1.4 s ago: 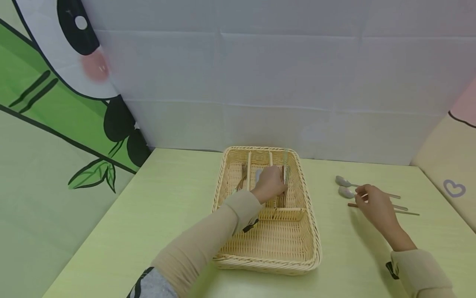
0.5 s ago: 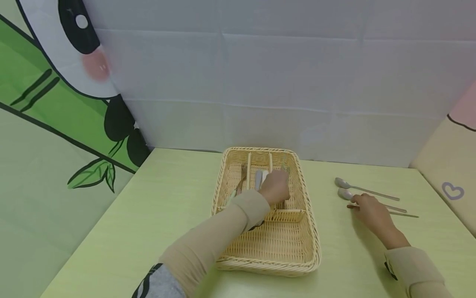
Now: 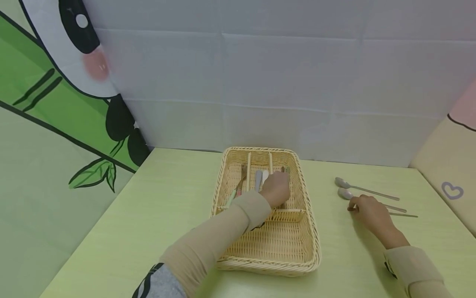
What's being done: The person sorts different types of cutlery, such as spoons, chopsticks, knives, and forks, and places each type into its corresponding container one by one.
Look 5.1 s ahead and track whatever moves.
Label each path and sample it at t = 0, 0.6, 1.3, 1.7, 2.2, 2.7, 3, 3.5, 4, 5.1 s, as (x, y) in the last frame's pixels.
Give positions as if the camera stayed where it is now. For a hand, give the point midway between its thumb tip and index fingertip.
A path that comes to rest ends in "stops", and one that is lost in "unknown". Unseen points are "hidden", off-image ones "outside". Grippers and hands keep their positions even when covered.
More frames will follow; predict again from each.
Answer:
brown chopstick: (382, 212) (382, 212) (382, 209) (378, 207) (371, 203) (364, 197) (362, 198) (351, 195) (343, 193) (339, 190)
left hand: (278, 188) (280, 190) (284, 194) (286, 193) (296, 193) (305, 198) (312, 202) (320, 206) (323, 204) (325, 201)
right hand: (341, 211) (342, 210) (344, 200) (342, 196) (345, 188) (346, 178) (349, 172) (350, 167) (348, 165) (350, 161)

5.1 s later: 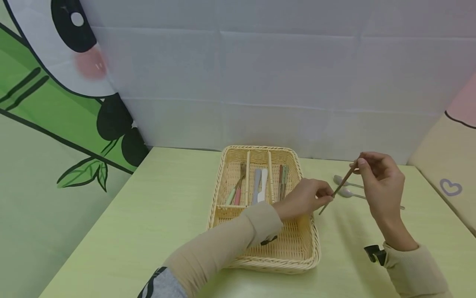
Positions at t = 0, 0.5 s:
brown chopstick: (339, 187) (324, 167)
left hand: (326, 198) (311, 184)

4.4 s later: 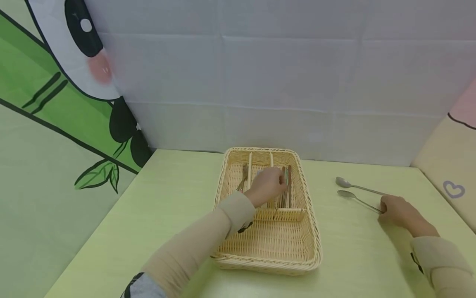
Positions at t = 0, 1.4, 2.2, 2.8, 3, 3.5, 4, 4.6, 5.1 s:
long metal spoon: (368, 205) (342, 184) (317, 183) (309, 183) (300, 180) (283, 191) (265, 228) (257, 241) (254, 242)
long metal spoon: (366, 190) (366, 190) (366, 190) (366, 190) (366, 190) (366, 190) (366, 190) (366, 190) (367, 200)
left hand: (276, 187) (296, 186) (310, 183) (300, 178) (294, 176) (282, 193) (264, 232) (252, 236) (251, 235)
right hand: (376, 215) (345, 201) (319, 200) (312, 197) (316, 195) (335, 197) (351, 204) (368, 205) (377, 206)

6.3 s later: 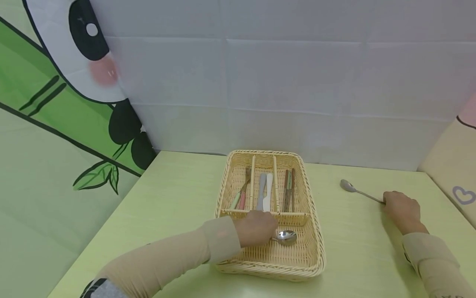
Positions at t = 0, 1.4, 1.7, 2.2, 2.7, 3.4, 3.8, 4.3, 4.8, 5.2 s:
long metal spoon: (370, 197) hidden (373, 199) (373, 194) (355, 189) (324, 186) (315, 191) (308, 191) (297, 185) (285, 200)
left hand: (258, 233) (261, 232) (263, 223) (277, 213) (289, 200) (305, 192) (306, 188) (299, 186) (290, 180) (284, 200)

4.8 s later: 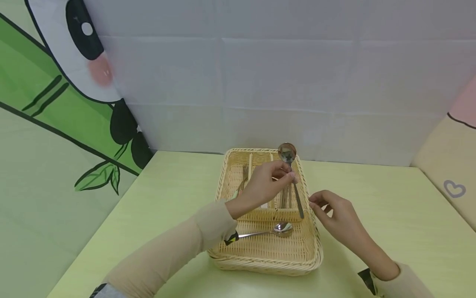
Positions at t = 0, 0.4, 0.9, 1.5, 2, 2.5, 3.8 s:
long metal spoon: (294, 181) (282, 197) (267, 233) (262, 244) (262, 256) stops
left hand: (287, 177) (281, 196) (266, 233) (259, 243) (260, 241) (262, 238) (219, 196)

